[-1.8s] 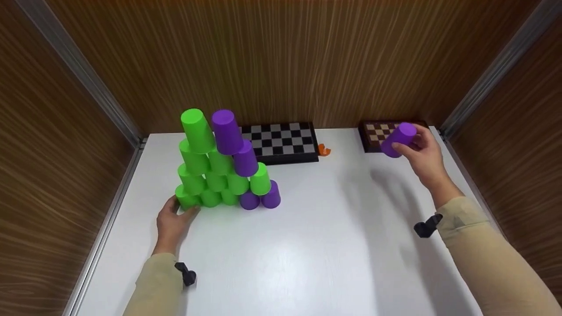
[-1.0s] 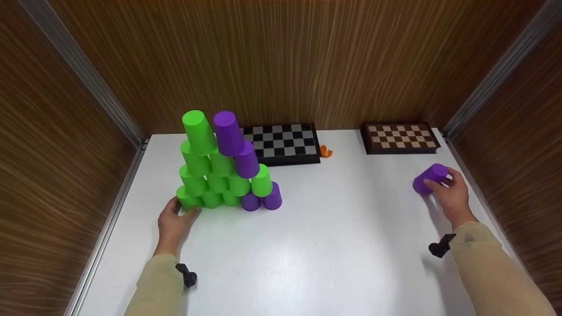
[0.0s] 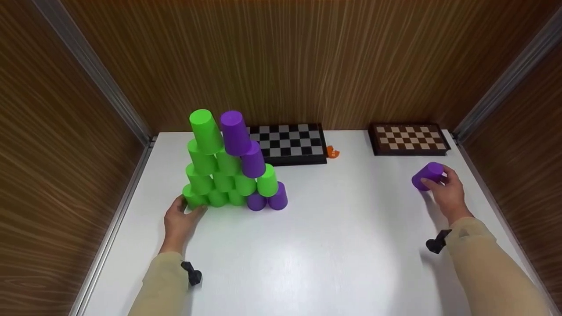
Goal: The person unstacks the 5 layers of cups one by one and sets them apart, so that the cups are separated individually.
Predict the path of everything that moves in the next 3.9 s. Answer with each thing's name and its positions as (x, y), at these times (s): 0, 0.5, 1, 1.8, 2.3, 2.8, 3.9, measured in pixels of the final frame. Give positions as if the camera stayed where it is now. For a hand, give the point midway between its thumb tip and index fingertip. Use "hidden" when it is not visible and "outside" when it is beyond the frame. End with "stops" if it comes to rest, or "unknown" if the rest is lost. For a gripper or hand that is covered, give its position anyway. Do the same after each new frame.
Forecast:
purple plastic cup: (235, 133) (235, 133) (235, 133) (235, 133) (235, 133) (236, 131) (264, 121)
right hand: (437, 169) (445, 161) (437, 125) (297, 104) (247, 112) (236, 119) (267, 111)

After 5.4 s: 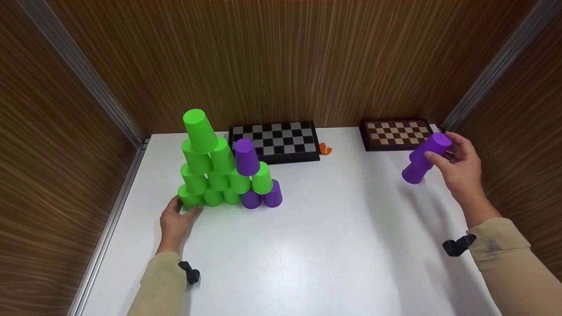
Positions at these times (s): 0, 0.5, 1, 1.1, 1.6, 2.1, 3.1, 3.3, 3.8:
purple plastic cup: (429, 150) (441, 170) (434, 185) (432, 187) (429, 189) stops
right hand: (441, 141) (449, 160) (442, 175) (440, 177) (438, 180) (435, 180) (448, 151) (441, 134) (369, 106)

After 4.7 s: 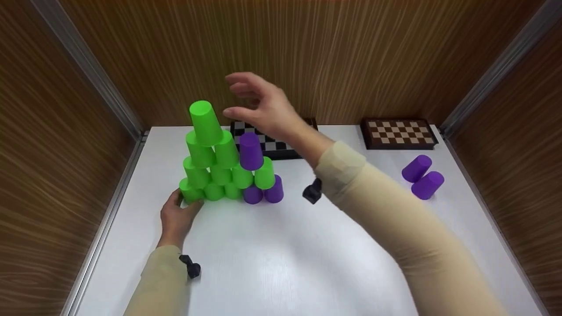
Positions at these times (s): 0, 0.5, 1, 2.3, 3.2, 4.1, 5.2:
green plastic cup: (205, 123) (205, 122) (205, 122) (347, 114) (421, 180) (438, 202) (442, 203)
right hand: (231, 94) (209, 107) (206, 110) (355, 104) (430, 170) (445, 192) (450, 191)

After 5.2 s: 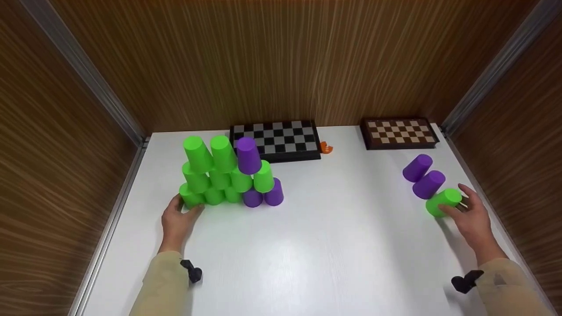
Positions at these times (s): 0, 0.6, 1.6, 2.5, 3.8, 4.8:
purple plastic cup: (249, 155) (249, 155) (249, 155) (249, 155) (346, 134) (390, 163)
right hand: (452, 190) (462, 144) (290, 113) (249, 145) (354, 124) (400, 153)

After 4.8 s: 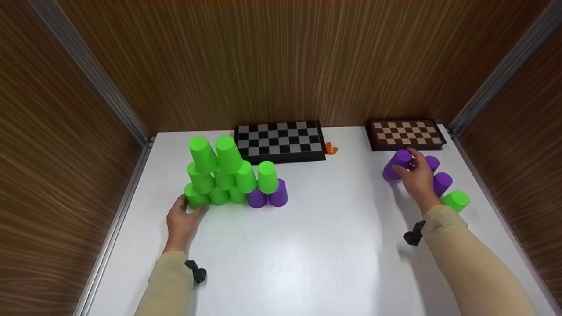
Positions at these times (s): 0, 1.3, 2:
right hand: (406, 155) (410, 154) (398, 121)

